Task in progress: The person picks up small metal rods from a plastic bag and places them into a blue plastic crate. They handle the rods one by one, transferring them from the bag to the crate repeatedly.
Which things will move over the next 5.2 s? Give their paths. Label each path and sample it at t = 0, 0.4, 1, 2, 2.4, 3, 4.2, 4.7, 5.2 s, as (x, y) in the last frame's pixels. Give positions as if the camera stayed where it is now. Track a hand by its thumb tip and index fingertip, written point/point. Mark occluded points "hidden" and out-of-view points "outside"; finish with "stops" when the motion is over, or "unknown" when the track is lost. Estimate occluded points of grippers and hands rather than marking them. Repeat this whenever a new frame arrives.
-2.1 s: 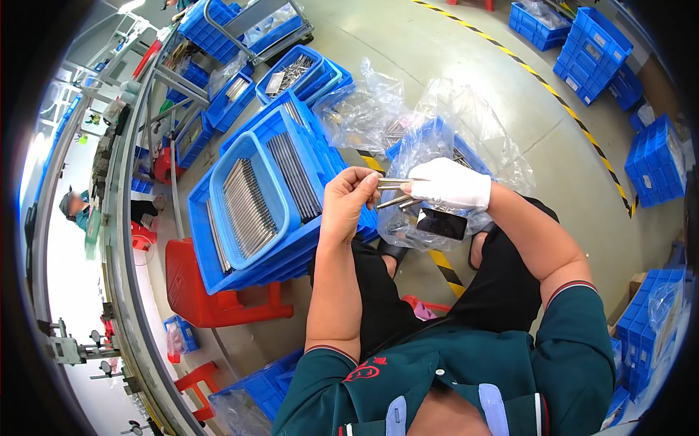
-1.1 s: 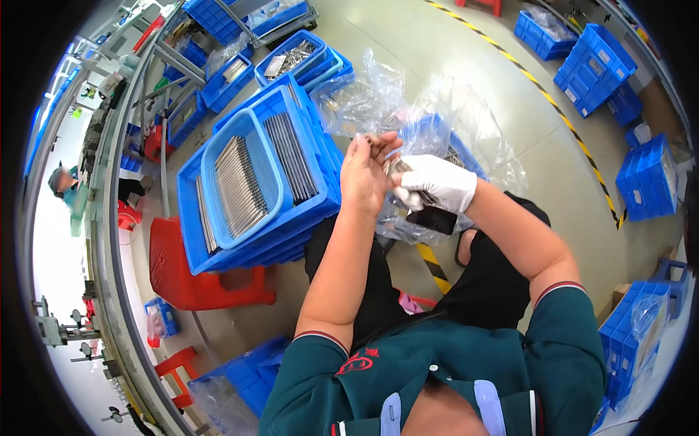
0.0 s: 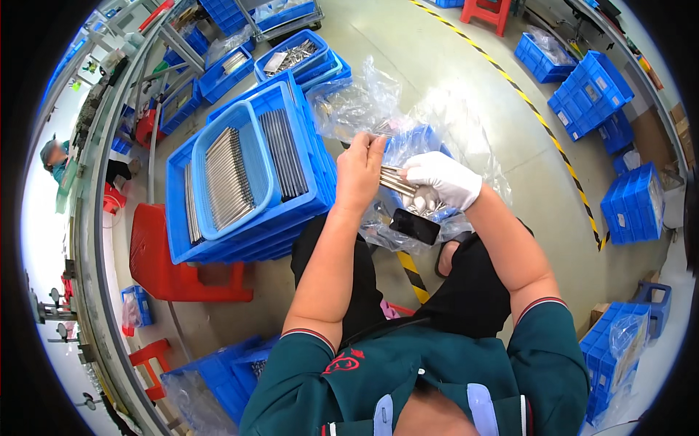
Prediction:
bunch of small metal rods: (398, 181) (392, 189) (403, 153) (396, 157) (393, 166) (392, 166) (386, 183) (380, 183) (323, 141)
left hand: (381, 139)/(376, 146) (387, 145)/(378, 152) (367, 146)/(376, 154) (365, 149)/(371, 154) (370, 157)/(373, 161) (369, 155)/(375, 156) (364, 159)/(367, 159) (364, 161)/(365, 163) (392, 170)/(390, 172)
right hand: (403, 172)/(400, 187) (386, 187)/(385, 202) (408, 163)/(411, 167) (403, 165)/(406, 172) (400, 173)/(404, 185) (396, 172)/(399, 186) (387, 189)/(401, 194) (390, 191)/(400, 195) (334, 150)/(326, 142)

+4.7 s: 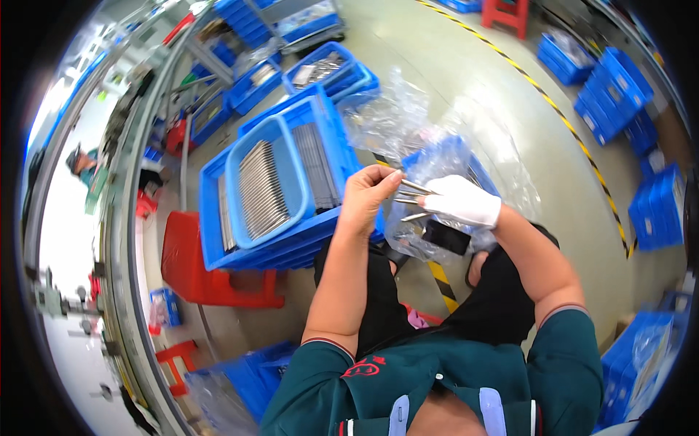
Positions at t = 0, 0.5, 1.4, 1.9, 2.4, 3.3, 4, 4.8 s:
bunch of small metal rods: (413, 195) (357, 154) (251, 157) (250, 158) (248, 159) (249, 159) (256, 148) hidden
left hand: (398, 173)/(398, 175) (424, 182)/(423, 184) (438, 190)/(437, 182) (436, 188)/(434, 179) (428, 187)/(429, 169) (425, 186)/(428, 169) (427, 194)/(422, 193) (414, 179)/(416, 180)
right hand: (423, 203)/(432, 207) (368, 163)/(360, 155) (258, 151)/(256, 151) (257, 149)/(260, 147) (252, 150)/(254, 151) (253, 152)/(252, 154) (314, 80)/(311, 73) (466, 202)/(466, 203)

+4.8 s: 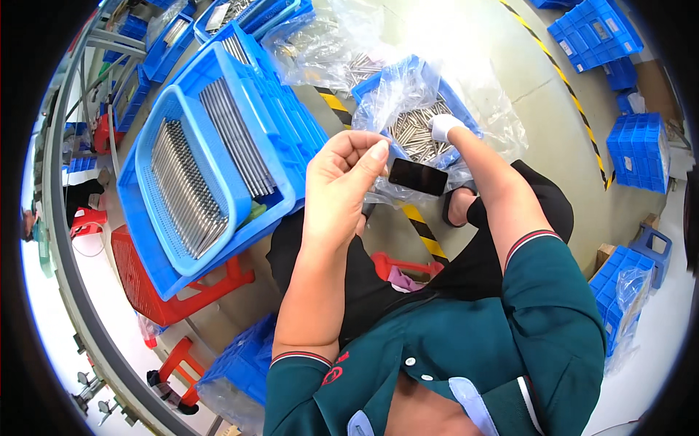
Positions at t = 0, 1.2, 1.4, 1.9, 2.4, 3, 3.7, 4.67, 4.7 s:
bunch of small metal rods: hidden hidden hidden (427, 94) (421, 142) (419, 138) (411, 132) (406, 146) (407, 146)
left hand: (387, 143)/(389, 142) (385, 150)/(386, 152) (378, 149)/(381, 150) (366, 131)/(375, 128) (368, 141)/(382, 138) (377, 140)/(383, 136) (366, 134)/(380, 131) (377, 141)/(377, 141) (377, 142)/(377, 142)
right hand: (436, 131)/(435, 132) (410, 145)/(412, 143) (420, 137)/(422, 137) (437, 109)/(437, 118) (435, 163)/(434, 172) (429, 160)/(430, 164) (423, 154)/(422, 156) (419, 160)/(423, 156) (419, 161)/(423, 156)

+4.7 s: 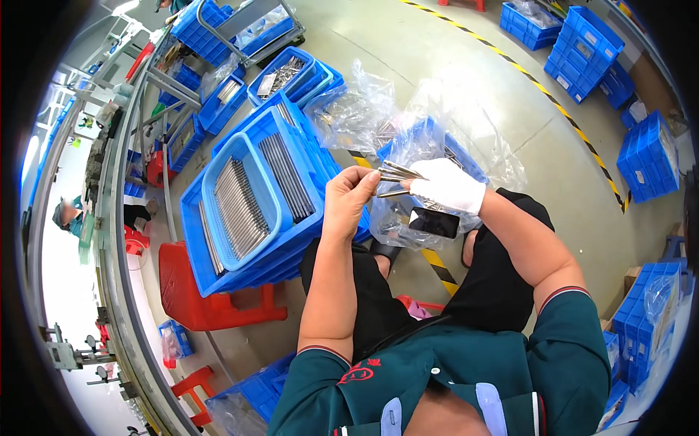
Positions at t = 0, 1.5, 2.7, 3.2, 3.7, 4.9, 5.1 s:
bunch of small metal rods: (399, 178) (396, 184) (396, 196) (400, 186) (395, 186) (430, 202) (435, 200)
left hand: (377, 175)/(379, 177) (371, 171)/(377, 174) (372, 184)/(377, 179) (375, 176)/(380, 173) (379, 180)/(380, 175) (403, 173)/(408, 182) (426, 181)/(429, 186)
right hand: (407, 185)/(414, 186) (399, 191)/(412, 197) (403, 196)/(409, 204) (401, 189)/(413, 193) (401, 193)/(412, 191) (436, 198)/(443, 206) (441, 196)/(445, 206)

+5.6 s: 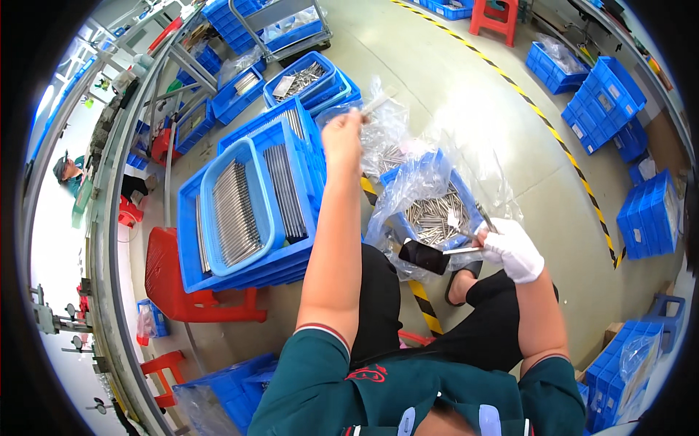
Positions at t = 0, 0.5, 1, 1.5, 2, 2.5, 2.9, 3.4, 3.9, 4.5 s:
bunch of small metal rods: (478, 234) (481, 249) (476, 253) (460, 241) (409, 230) (394, 248) (393, 248) (392, 240) (385, 240) (421, 197)
single small metal rod: (376, 105) (341, 128) hidden hidden hidden hidden hidden hidden hidden hidden
left hand: (356, 113)/(365, 122) (350, 134)/(344, 143) (367, 168)/(364, 172) (374, 152)/(376, 153) (376, 156)/(388, 162) (379, 206)/(392, 216) (386, 212)/(392, 219) (388, 212)/(388, 215) (378, 191)/(392, 202) (393, 188)/(412, 183)
right hand: (478, 234)/(477, 243) (485, 252)/(486, 256) (481, 255)/(483, 257) (470, 248)/(469, 250) (416, 234)/(417, 244) (402, 251)/(407, 258) (399, 251)/(410, 251) (399, 243)/(405, 246) (391, 251)/(390, 247) (420, 181)/(413, 182)

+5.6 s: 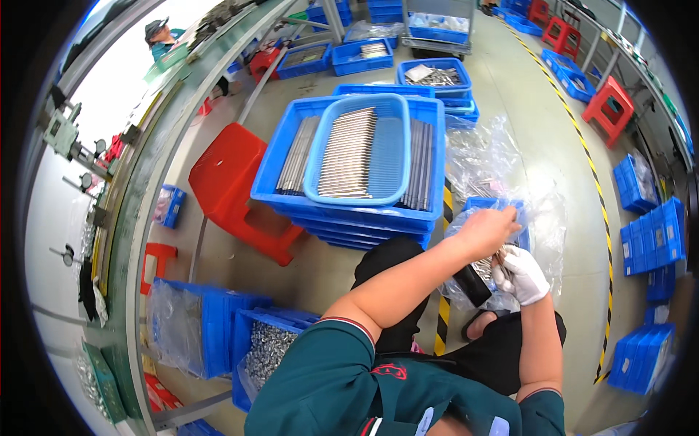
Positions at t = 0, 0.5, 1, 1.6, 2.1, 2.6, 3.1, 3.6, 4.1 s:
bunch of small metal rods: (501, 262) (516, 228) (519, 231) (521, 229) (519, 227) (513, 233) (506, 235) (506, 236) (423, 134)
left hand: (515, 227)/(506, 220) (504, 204)/(505, 216) (509, 219)/(508, 224) (507, 215)/(509, 223) (501, 206)/(498, 211) (506, 219)/(502, 220) (504, 212)/(501, 216) (502, 214)/(495, 217) (507, 244)/(499, 240)
right hand: (500, 249)/(495, 261) (520, 238)/(513, 245) (521, 241)/(514, 247) (523, 241)/(516, 244) (522, 239)/(514, 245) (514, 244)/(514, 246) (510, 246)/(507, 251) (512, 245)/(513, 249) (441, 141)/(437, 137)

